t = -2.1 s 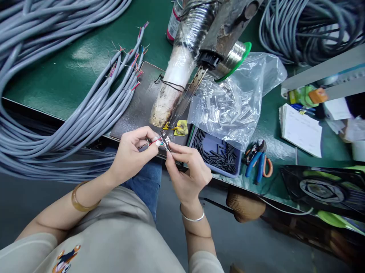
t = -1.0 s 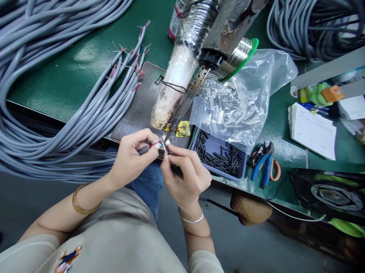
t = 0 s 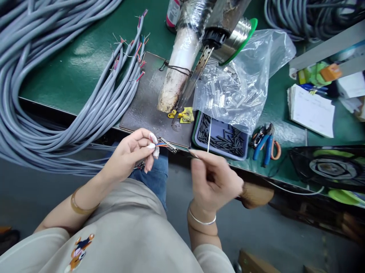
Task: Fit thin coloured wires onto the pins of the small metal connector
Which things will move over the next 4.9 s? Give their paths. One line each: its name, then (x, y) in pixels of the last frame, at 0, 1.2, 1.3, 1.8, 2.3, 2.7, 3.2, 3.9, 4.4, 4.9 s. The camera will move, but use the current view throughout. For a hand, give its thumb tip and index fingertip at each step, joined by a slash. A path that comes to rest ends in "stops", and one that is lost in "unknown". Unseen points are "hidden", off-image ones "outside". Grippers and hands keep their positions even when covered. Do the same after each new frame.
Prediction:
small metal multi-pin connector: (168, 144) (162, 139) (165, 138) (171, 126) (172, 123) (172, 123) (172, 127) (171, 122) (169, 125) (170, 132)
grey cable with thin coloured wires: (151, 148) (149, 144) (151, 144) (156, 133) (156, 132) (155, 132) (155, 134) (155, 132) (154, 132) (156, 136)
left hand: (160, 147)/(155, 144) (166, 145)/(156, 144) (167, 146)/(158, 145) (166, 132)/(163, 133) (168, 128)/(163, 130) (168, 127)/(163, 129) (169, 130)/(163, 131) (165, 131)/(165, 132) (166, 131)/(163, 131) (167, 135)/(159, 135)
right hand: (185, 157)/(183, 149) (170, 149)/(171, 151) (171, 147)/(171, 149) (175, 139)/(176, 144) (177, 136)/(177, 139) (177, 135)/(177, 137) (174, 138)/(174, 142) (176, 134)/(175, 137) (172, 136)/(172, 141) (214, 149)/(224, 142)

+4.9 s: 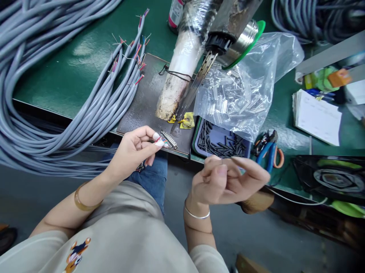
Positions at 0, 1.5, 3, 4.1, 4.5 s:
small metal multi-pin connector: (169, 140) (171, 131) (169, 132) (163, 154) (160, 146)
grey cable with thin coloured wires: (154, 144) (153, 137) (153, 141) (147, 157) (146, 152)
left hand: (166, 143)/(157, 143) (167, 138)/(161, 137) (161, 140)/(165, 142) (160, 162)/(152, 162) (158, 154)/(150, 151)
right hand: (215, 162)/(226, 156) (173, 142)/(175, 147) (172, 142)/(172, 148) (195, 156)/(194, 155) (173, 159)/(175, 159)

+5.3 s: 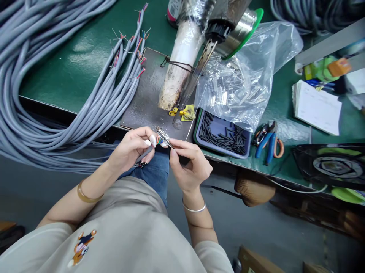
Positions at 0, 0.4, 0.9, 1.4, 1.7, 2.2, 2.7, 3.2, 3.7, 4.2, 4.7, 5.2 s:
small metal multi-pin connector: (165, 137) (168, 128) (173, 120) (174, 120) (172, 121) (171, 121) (171, 122) (171, 120) (171, 124) (172, 141) (160, 150) (175, 173)
grey cable with thin coloured wires: (149, 149) (155, 134) (158, 128) (159, 127) (158, 130) (157, 129) (157, 130) (155, 129) (154, 133) (155, 152) (144, 162) (158, 174)
left hand: (155, 146)/(152, 145) (171, 135)/(158, 136) (172, 126)/(163, 129) (172, 127)/(165, 128) (173, 128)/(163, 129) (169, 125)/(163, 129) (171, 127)/(164, 129) (170, 127)/(165, 128) (167, 130)/(164, 131) (151, 130)/(160, 141) (153, 147)/(161, 148) (160, 174)/(159, 175)
right hand: (171, 150)/(172, 153) (174, 143)/(172, 147) (178, 134)/(177, 137) (176, 135)/(175, 137) (178, 135)/(179, 139) (176, 133)/(175, 135) (174, 134)/(173, 137) (177, 131)/(174, 133) (173, 135)/(172, 139) (181, 179)/(175, 178) (150, 160)/(152, 167) (223, 134)/(224, 138)

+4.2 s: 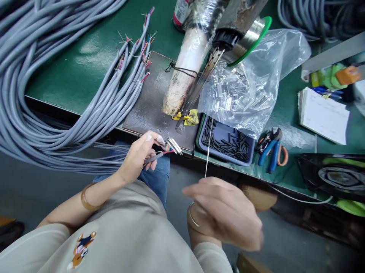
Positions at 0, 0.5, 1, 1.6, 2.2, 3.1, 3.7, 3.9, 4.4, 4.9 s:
small metal multi-pin connector: (175, 146) (162, 155) (177, 180) (175, 147) (178, 147) (177, 153) (172, 144) (172, 142) (174, 128) (177, 124)
grey cable with thin coloured wires: (156, 156) (145, 166) (159, 180) (160, 151) (162, 153) (162, 157) (158, 149) (158, 147) (161, 134) (162, 127)
short black heat-shrink sleeve: hidden hidden (225, 141) (207, 152) (174, 152) hidden hidden hidden hidden hidden
left hand: (154, 135)/(162, 146) (155, 152)/(163, 152) (161, 180)/(160, 181) (172, 151)/(168, 150) (170, 161)/(168, 155) (171, 164)/(166, 163) (171, 155)/(157, 151) (170, 150)/(157, 148) (173, 137)/(162, 136) (172, 129)/(163, 129)
right hand: (182, 186)/(176, 184) (152, 165)/(153, 171) (226, 140)/(227, 144) (208, 151)/(207, 152) (176, 152)/(174, 158) (185, 154)/(181, 145) (209, 167)/(223, 160) (181, 156)/(181, 154) (182, 140)/(184, 147) (181, 135)/(181, 140)

